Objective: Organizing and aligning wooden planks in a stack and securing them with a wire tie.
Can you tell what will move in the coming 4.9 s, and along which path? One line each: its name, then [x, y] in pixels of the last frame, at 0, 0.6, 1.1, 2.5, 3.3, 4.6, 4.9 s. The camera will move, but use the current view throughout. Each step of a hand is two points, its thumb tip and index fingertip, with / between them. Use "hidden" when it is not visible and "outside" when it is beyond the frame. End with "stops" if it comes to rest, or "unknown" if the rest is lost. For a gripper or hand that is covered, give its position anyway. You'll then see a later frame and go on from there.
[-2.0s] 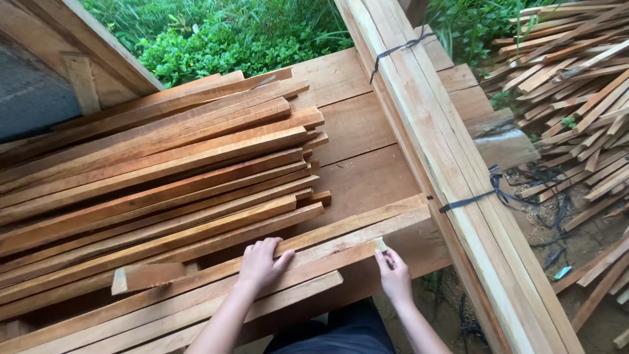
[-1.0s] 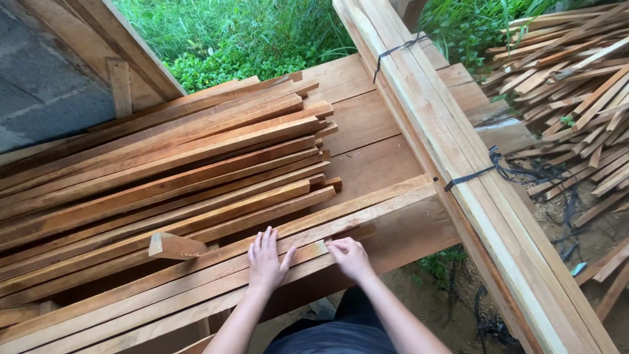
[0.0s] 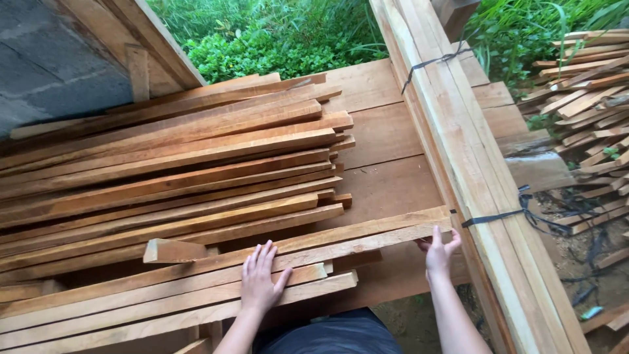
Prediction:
orange-brown wooden plank: [216, 263] [216, 263] [216, 263] [195, 269] [191, 272] stops
pale rough-sawn wooden plank: [216, 278] [189, 284] [186, 287] stops
reddish wooden plank with saw marks: hidden hidden hidden hidden [321, 238] [284, 243] [287, 240]
left hand: [290, 270]/[273, 248] [285, 246]/[274, 238] [285, 245]/[275, 241] [275, 245]/[268, 249] [267, 245]/[267, 246] [267, 251]/[266, 251] [266, 250]/[266, 251]
right hand: [437, 229]/[452, 228] [355, 253]/[367, 246] [336, 264]/[346, 253] [357, 225]/[365, 238] [369, 226]/[366, 225] [307, 240]/[319, 244] [305, 238]/[319, 244]

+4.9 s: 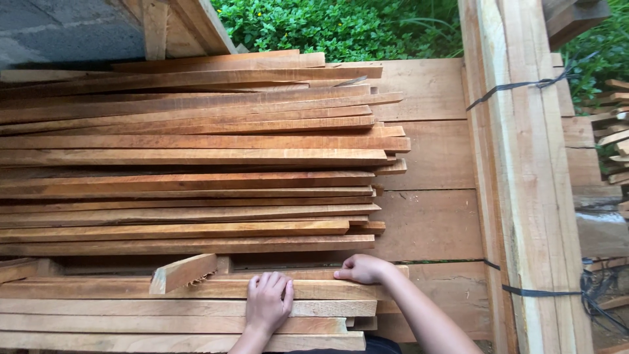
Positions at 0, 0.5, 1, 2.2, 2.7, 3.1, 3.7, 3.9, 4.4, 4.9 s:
reddish wooden plank with saw marks: [314, 274] [312, 276] [320, 277] [343, 272] [345, 275] stops
reddish-brown wooden plank: [387, 307] [387, 307] [387, 307] [387, 307] [386, 307] [389, 285] [389, 285] [389, 285] [389, 285] [397, 292]
left hand: [291, 283]/[290, 281] [292, 284]/[289, 283] [294, 284]/[290, 283] [325, 275]/[313, 277] [328, 272]/[318, 276] [327, 271]/[316, 275] [329, 274]/[320, 276] [331, 276]/[322, 277] [332, 275]/[324, 274] [332, 276]/[327, 274]
right hand: [335, 275]/[348, 280] [329, 279]/[345, 281] [373, 255]/[372, 255] [403, 269]/[411, 269] [384, 289]/[383, 293] [416, 277]/[406, 271] [410, 257]/[391, 263] [422, 262]/[401, 261] [394, 300]/[391, 291] [422, 261]/[406, 267]

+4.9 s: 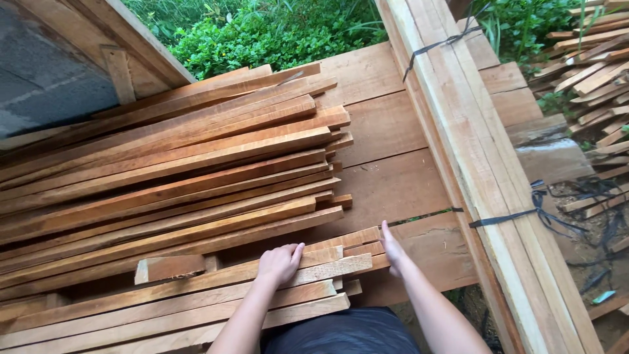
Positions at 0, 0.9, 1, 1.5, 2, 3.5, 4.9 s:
orange-brown wooden plank: [177, 287] [177, 287] [177, 287] [177, 287] [177, 287] [180, 284] [202, 273]
left hand: [300, 247]/[299, 250] [303, 247]/[299, 250] [303, 247]/[299, 250] [301, 245]/[300, 248] [300, 245]/[299, 248] [309, 259]/[302, 253] [316, 257]/[299, 252]
right hand: [377, 214]/[374, 230] [354, 281]/[350, 286] [360, 278]/[356, 280] [382, 267]/[379, 265] [387, 229]/[375, 240] [337, 244]/[340, 247] [381, 232]/[380, 228]

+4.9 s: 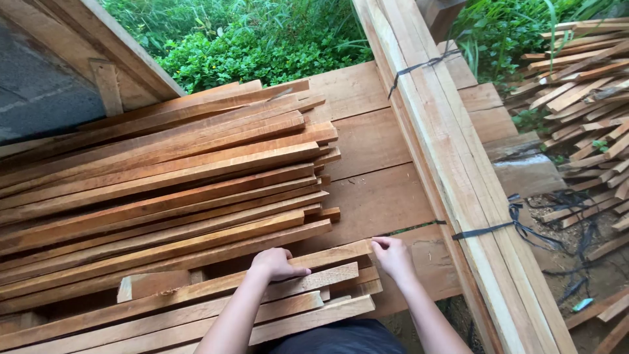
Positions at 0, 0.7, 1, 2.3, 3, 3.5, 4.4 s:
pale rough-sawn wooden plank: [187, 314] [187, 314] [187, 314] [187, 314] [174, 315] [197, 308] [197, 312]
left hand: [309, 272]/[291, 267] [299, 276]/[295, 260] [298, 275]/[290, 258] [310, 288]/[303, 261] [300, 287]/[282, 258] [302, 288]/[282, 262] [297, 291]/[287, 255]
right hand: [372, 245]/[371, 241] [381, 208]/[354, 222] [370, 211]/[343, 223] [373, 246]/[369, 253] [337, 273]/[342, 267] [378, 260]/[384, 256] [371, 279]/[379, 254]

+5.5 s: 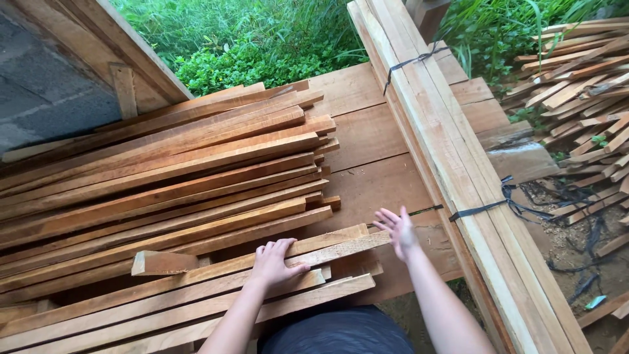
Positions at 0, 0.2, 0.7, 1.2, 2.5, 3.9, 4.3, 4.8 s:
wooden plank with greenish tip: [172, 316] [172, 316] [172, 316] [172, 316] [205, 307] [206, 306] [206, 306] [212, 306]
left hand: [305, 268]/[295, 241] [305, 267]/[294, 240] [306, 268]/[295, 241] [305, 262]/[294, 240] [310, 273]/[295, 238] [314, 281]/[311, 266] [314, 285]/[314, 255] [312, 283]/[308, 268]
right hand: [402, 204]/[381, 205] [381, 201]/[361, 213] [369, 205]/[352, 213] [353, 248]/[354, 258] [392, 250]/[398, 242] [424, 230]/[412, 223] [423, 219]/[401, 221] [413, 221]/[388, 223]

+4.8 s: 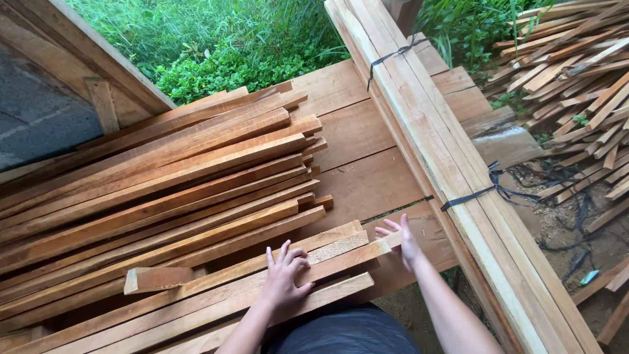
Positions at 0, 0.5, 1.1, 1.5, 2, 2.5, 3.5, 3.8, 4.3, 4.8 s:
wooden plank with greenish tip: [211, 316] [207, 314] [207, 313] [210, 311] [205, 313] [197, 315] [203, 312] stops
light tan wooden plank: [211, 339] [211, 339] [211, 339] [211, 339] [211, 339] [211, 339] [206, 335] [204, 335] [210, 327] [230, 318]
left hand: [311, 284]/[306, 270] [311, 284]/[306, 270] [311, 283]/[306, 266] [311, 283]/[307, 264] [308, 286]/[305, 246] [307, 285]/[306, 242] [314, 281]/[310, 241] [319, 278]/[308, 243] [324, 296]/[307, 241] [316, 293]/[309, 240]
right hand: [407, 215]/[383, 219] [400, 235]/[374, 224] [364, 253]/[369, 233] [366, 252]/[370, 234] [408, 216]/[380, 212] [363, 199]/[351, 207] [363, 280]/[360, 287] [350, 276]/[349, 282] [373, 258]/[371, 262] [429, 230]/[425, 227]

